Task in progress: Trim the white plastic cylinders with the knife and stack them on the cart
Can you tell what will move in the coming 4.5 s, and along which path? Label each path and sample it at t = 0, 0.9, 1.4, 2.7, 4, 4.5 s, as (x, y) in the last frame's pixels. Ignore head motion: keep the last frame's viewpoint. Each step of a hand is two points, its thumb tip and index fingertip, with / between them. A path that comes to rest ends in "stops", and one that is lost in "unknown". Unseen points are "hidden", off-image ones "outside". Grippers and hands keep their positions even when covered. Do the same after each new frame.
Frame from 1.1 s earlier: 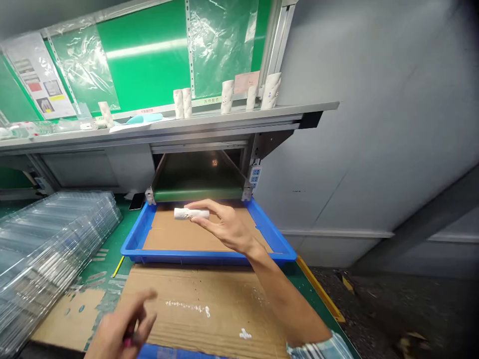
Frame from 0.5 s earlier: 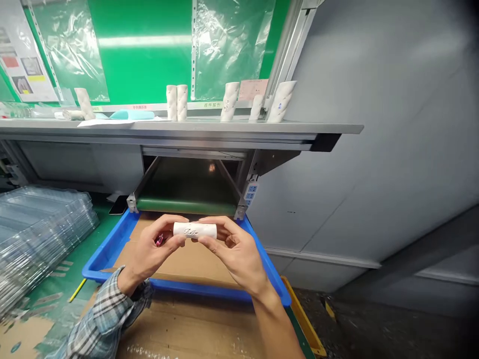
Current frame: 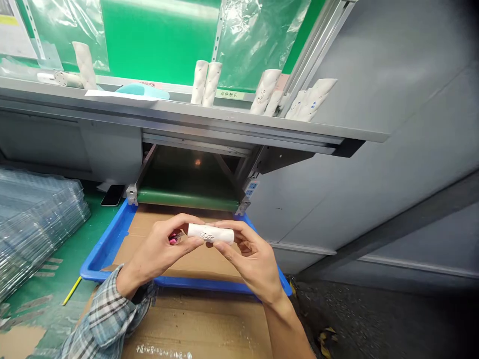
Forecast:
pink utility knife: (175, 238) (168, 240) (168, 242) (168, 241) (130, 244) (131, 239)
left hand: (202, 237)/(202, 228) (197, 238)/(204, 220) (194, 242)/(202, 222) (196, 240)/(202, 221) (201, 243)/(196, 224) (203, 245)/(199, 224)
right hand: (212, 242)/(213, 227) (228, 238)/(214, 224) (230, 239)/(215, 226) (228, 240)/(215, 223) (218, 245)/(216, 229) (219, 246)/(218, 229)

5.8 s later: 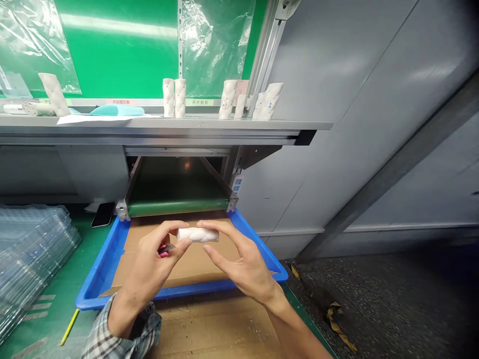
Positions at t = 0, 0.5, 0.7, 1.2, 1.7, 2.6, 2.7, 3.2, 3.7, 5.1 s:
white plastic cylinder: (198, 234) (202, 241) (198, 246) (198, 254) (198, 254) (202, 249) (203, 249) (206, 248) (202, 248) (210, 246)
pink utility knife: (164, 250) (187, 240) (183, 244) (151, 259) (151, 259) (155, 259) (157, 259) (160, 262) (187, 255) (137, 265)
left hand: (188, 238)/(189, 230) (184, 240)/(183, 251) (201, 255)/(184, 253) (207, 265)/(181, 258) (207, 263)/(178, 263) (202, 255)/(180, 261) (202, 255)/(181, 261) (206, 256)/(185, 265) (202, 254)/(200, 239) (192, 252)/(208, 231)
right hand: (204, 246)/(201, 225) (200, 250)/(196, 233) (202, 256)/(195, 234) (201, 266)/(189, 243) (203, 264)/(190, 243) (202, 255)/(196, 237) (202, 254)/(199, 238) (207, 250)/(207, 242) (203, 257)/(199, 236) (206, 247)/(211, 236)

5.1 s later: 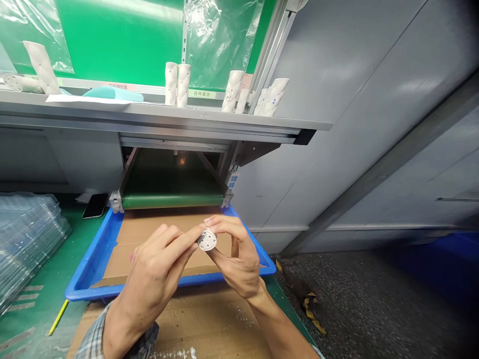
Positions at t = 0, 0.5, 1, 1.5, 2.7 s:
pink utility knife: (132, 257) (132, 258) (123, 273) (120, 295) (144, 256)
left hand: (189, 245)/(206, 225) (188, 244)/(207, 226) (187, 246)/(198, 225) (188, 252)/(194, 233) (180, 239)/(182, 225)
right hand: (203, 240)/(210, 230) (202, 240)/(208, 229) (205, 236)/(209, 228) (209, 233)/(207, 237) (201, 241)/(208, 226)

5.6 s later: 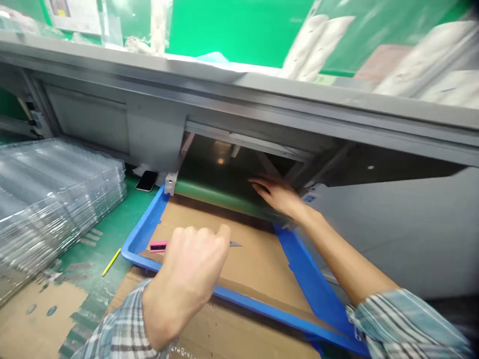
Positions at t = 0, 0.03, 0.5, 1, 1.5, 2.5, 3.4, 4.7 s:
white plastic cylinder: (235, 152) (235, 152) (235, 152) (232, 152) (263, 227) (277, 239) (274, 242) (275, 249)
pink utility knife: (191, 245) (192, 246) (191, 241) (183, 236) (210, 231) (215, 241) (217, 242) (241, 243)
left hand: (203, 245)/(214, 242) (202, 246)/(212, 246) (196, 241)/(209, 234) (206, 226)/(202, 237) (241, 226)/(235, 202) (255, 239)/(248, 220) (254, 243)/(254, 227) (241, 232)/(232, 243)
right hand: (257, 184)/(247, 181) (251, 180)/(243, 178) (224, 155)/(225, 153) (224, 159)/(225, 157) (278, 236)/(274, 221) (296, 256)/(277, 224) (284, 259)/(282, 231) (262, 254)/(267, 233)

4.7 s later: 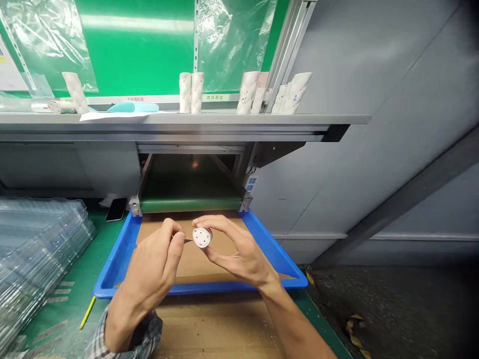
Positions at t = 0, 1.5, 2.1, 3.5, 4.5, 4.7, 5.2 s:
pink utility knife: (185, 240) (160, 256) (161, 257) (186, 244) (128, 258) stops
left hand: (181, 232)/(181, 243) (201, 246)/(183, 257) (202, 246)/(184, 258) (197, 243)/(196, 228) (188, 243)/(201, 224) (187, 241)/(200, 223) (186, 240)/(197, 222)
right hand: (201, 243)/(196, 226) (207, 246)/(193, 233) (203, 250)/(195, 228) (201, 243)/(200, 228) (205, 236)/(201, 226) stops

